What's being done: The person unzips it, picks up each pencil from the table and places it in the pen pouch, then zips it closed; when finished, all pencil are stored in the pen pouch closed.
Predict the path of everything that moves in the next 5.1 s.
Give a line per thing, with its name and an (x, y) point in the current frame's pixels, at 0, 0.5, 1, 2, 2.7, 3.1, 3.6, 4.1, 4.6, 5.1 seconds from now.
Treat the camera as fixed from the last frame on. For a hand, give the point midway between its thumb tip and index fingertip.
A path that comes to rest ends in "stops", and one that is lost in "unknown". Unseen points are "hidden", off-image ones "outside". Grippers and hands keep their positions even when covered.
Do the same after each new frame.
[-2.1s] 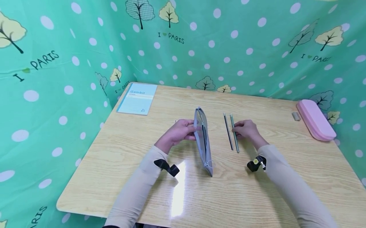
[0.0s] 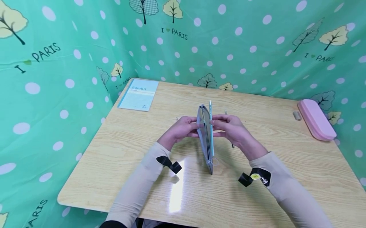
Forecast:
black pencil: (230, 134) (230, 134) (230, 134) (230, 134) (230, 134) (228, 130) (226, 129) (215, 123) (207, 128) (205, 129)
right hand: (209, 121) (207, 120) (207, 120) (231, 117) (231, 119) (227, 123) (225, 122) (216, 114) (208, 118) (207, 119)

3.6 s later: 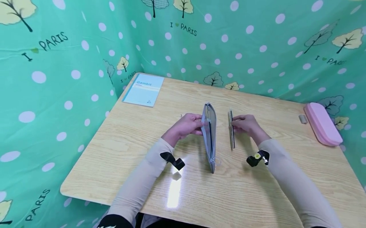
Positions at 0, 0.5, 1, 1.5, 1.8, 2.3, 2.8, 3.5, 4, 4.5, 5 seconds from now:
black pencil: (232, 129) (223, 122) (215, 126) (212, 127) (211, 128) (211, 129) (212, 129) hidden hidden hidden hidden
right hand: (230, 121) (222, 113) (214, 116) (213, 118) (212, 119) (211, 121) (211, 121) (220, 126) (214, 153) (215, 159) (213, 155)

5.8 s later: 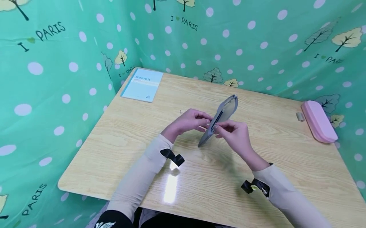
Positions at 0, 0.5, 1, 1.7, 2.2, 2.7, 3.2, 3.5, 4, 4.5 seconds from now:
gray mesh pen pouch: (219, 119) (220, 112) (222, 113) (219, 120) (215, 125) (213, 126) (212, 126) (213, 130) (212, 134) (211, 138)
left hand: (210, 120) (212, 122) (210, 122) (205, 118) (196, 113) (189, 111) (185, 111) (185, 114) (184, 117) (184, 118)
right hand: (214, 127) (214, 117) (213, 117) (223, 113) (236, 114) (243, 118) (250, 118) (252, 120) (251, 125) (250, 129)

